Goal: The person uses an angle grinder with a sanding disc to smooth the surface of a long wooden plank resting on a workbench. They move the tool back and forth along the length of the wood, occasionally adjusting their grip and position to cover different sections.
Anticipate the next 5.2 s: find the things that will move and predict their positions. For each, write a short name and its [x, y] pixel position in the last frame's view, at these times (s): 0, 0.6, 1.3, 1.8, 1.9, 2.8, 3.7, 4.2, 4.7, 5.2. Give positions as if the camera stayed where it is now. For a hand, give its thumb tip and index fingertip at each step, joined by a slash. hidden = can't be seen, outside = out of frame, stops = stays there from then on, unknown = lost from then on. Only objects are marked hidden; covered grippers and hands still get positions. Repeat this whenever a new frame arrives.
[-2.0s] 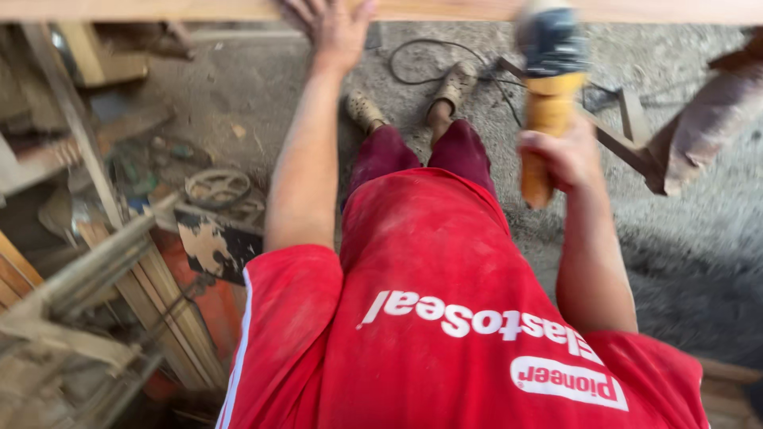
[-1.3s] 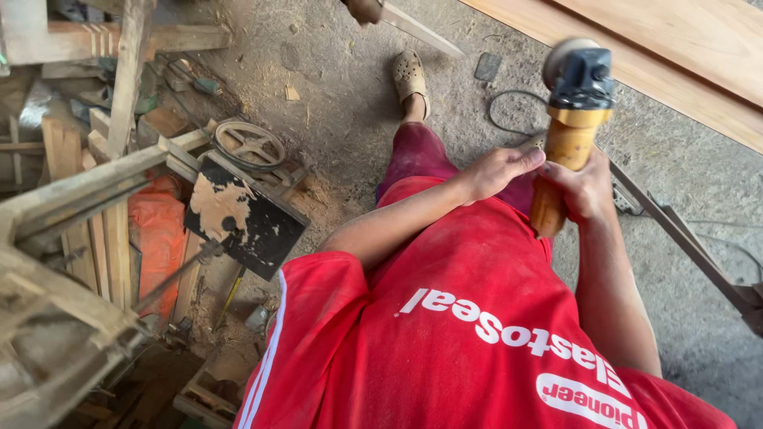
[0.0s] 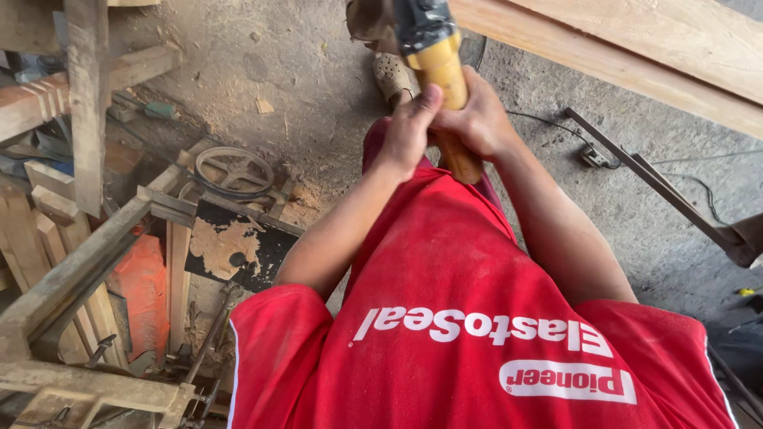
yellow and black corded angle grinder: [438, 66] [441, 75] [546, 110] [613, 124] [629, 133] [620, 110] [534, 106] [449, 74] [570, 114] [642, 123]
left hand: [429, 91]/[454, 90] [440, 99]/[456, 97] [543, 129]/[541, 127] [607, 139]/[600, 147] [634, 145]/[621, 153] [615, 123]/[614, 129] [529, 120]/[543, 120] [444, 96]/[464, 96] [566, 130]/[569, 138] [639, 138]/[611, 150]
right hand: [429, 117]/[441, 83] [439, 124]/[444, 90] [529, 151]/[534, 116] [594, 156]/[600, 131] [609, 161]/[614, 139] [601, 142]/[607, 116] [516, 150]/[519, 115] [444, 125]/[447, 88] [552, 155]/[557, 124] [618, 153]/[620, 132]

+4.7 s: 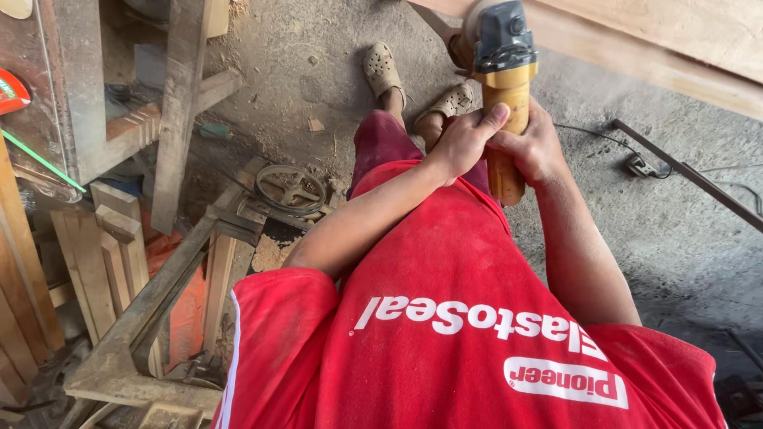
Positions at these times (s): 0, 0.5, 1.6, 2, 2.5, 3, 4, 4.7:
yellow and black corded angle grinder: [505, 89] [596, 97] [656, 132] [596, 109] [619, 112] [410, 87] [288, 39] [317, 59]
left hand: [501, 107]/[516, 119] [593, 113]/[573, 132] [648, 143]/[621, 158] [587, 123]/[582, 127] [619, 135]/[598, 146] [403, 108]/[437, 107] [277, 68]/[333, 67] [306, 79]/[356, 83]
right hand: [487, 134]/[494, 102] [569, 131]/[573, 109] [620, 156]/[631, 136] [577, 147]/[593, 117] [591, 149]/[595, 127] [401, 136]/[403, 101] [286, 99]/[294, 60] [303, 107]/[310, 71]

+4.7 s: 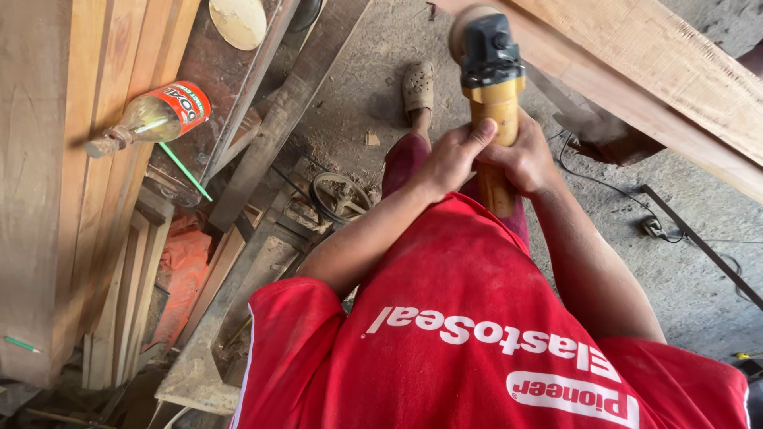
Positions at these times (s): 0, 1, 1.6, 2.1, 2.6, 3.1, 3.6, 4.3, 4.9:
yellow and black corded angle grinder: [494, 105] [610, 178] [553, 153] [593, 177] [583, 170] [611, 190] [597, 191] [483, 85] [553, 121]
left hand: [487, 122]/[503, 128] [606, 190]/[590, 195] [547, 169]/[550, 171] [588, 194]/[578, 197] [579, 185]/[574, 184] [605, 204]/[593, 203] [584, 204]/[581, 208] [473, 108]/[483, 111] [540, 135]/[537, 145]
right hand: [474, 145]/[480, 112] [590, 210]/[595, 181] [533, 190]/[542, 159] [570, 209]/[576, 179] [564, 203]/[573, 174] [588, 221]/[598, 190] [578, 224]/[587, 195] [465, 135]/[474, 99] [531, 162]/[542, 137]

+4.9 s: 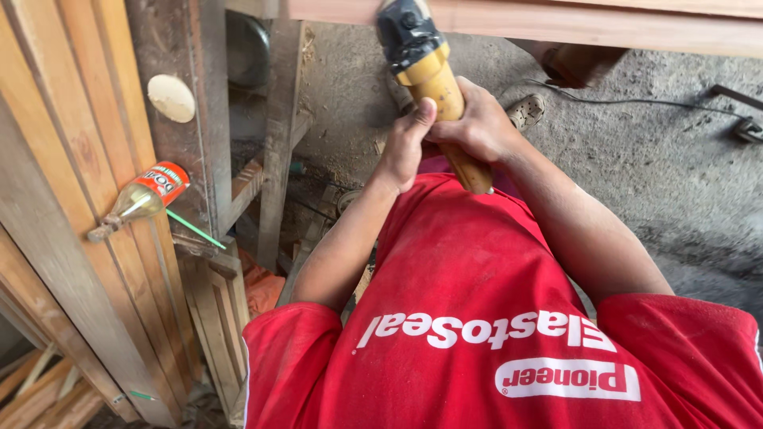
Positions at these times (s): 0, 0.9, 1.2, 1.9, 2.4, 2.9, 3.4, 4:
yellow and black corded angle grinder: [432, 81] [610, 83] [585, 88] outside outside outside outside outside
left hand: [426, 102]/[451, 104] [598, 97]/[581, 129] [480, 59]/[477, 37] outside outside outside outside [597, 232]/[589, 216]
right hand: [427, 131]/[433, 100] [593, 116]/[596, 90] [561, 132]/[571, 97] [737, 105]/[740, 80] outside outside outside outside

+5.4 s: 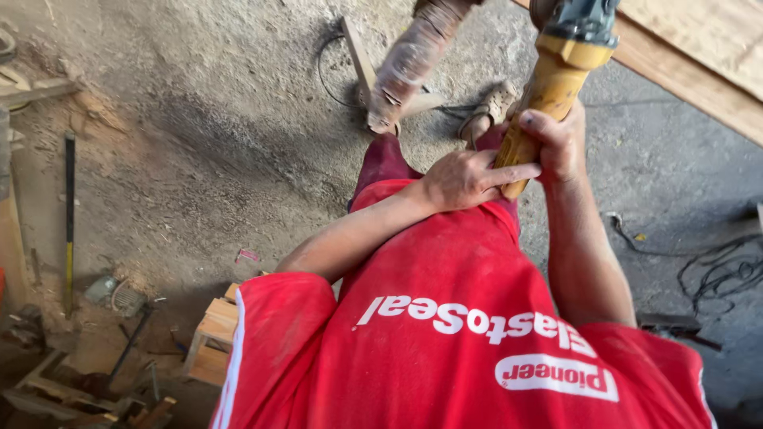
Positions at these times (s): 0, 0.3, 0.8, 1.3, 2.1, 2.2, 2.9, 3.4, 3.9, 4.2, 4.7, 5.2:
yellow and black corded angle grinder: [560, 74] [501, 71] [510, 96] [485, 71] [523, 94] [548, 106] [463, 53] [571, 114] [631, 157] [574, 128] [425, 33] [472, 52]
left hand: [511, 193]/[541, 168] [467, 110]/[464, 94] [506, 112]/[508, 122] [482, 90]/[492, 103] [518, 108]/[523, 119] [545, 120]/[542, 139] [459, 67]/[463, 67] [567, 125]/[562, 140] [630, 174]/[588, 190] [573, 143]/[559, 152] [418, 51]/[438, 67] [465, 68]/[474, 92]
right hand: [530, 115]/[528, 92] [475, 119]/[483, 89] [488, 125]/[495, 100] [465, 112]/[474, 83] [503, 130]/[511, 106] [528, 140]/[535, 115] [452, 93]/[467, 62] [551, 147]/[560, 123] [606, 181]/[613, 164] [550, 158]/[559, 133] [414, 83]/[428, 49] [452, 91]/[461, 57]

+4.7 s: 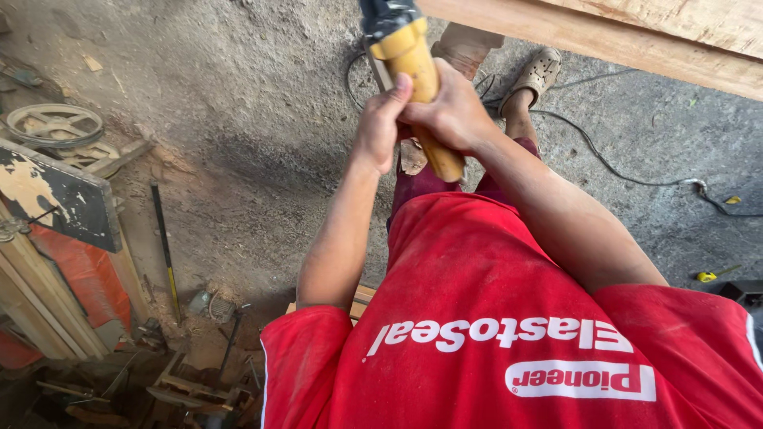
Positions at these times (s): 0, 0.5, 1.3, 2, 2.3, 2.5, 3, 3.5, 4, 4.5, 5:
yellow and black corded angle grinder: [408, 60] [459, 70] [533, 76] [530, 99] [572, 129] [618, 141] [582, 113] [618, 132] [624, 133] [644, 142] [549, 109]
left hand: [403, 80]/[429, 87] [452, 89]/[471, 104] [525, 94]/[537, 104] [526, 113]/[537, 128] [569, 145]/[571, 158] [616, 157]/[604, 169] [578, 129]/[580, 143] [611, 152]/[604, 153] [615, 148]/[612, 158] [643, 160]/[627, 173] [544, 129]/[552, 138]
right hand: [404, 111]/[414, 74] [442, 115]/[448, 76] [511, 117]/[520, 79] [514, 136]/[522, 108] [552, 166]/[563, 139] [594, 171]/[603, 141] [566, 153]/[578, 124] [592, 171]/[602, 136] [604, 167]/[614, 139] [619, 173]/[628, 142] [533, 151]/[543, 120]

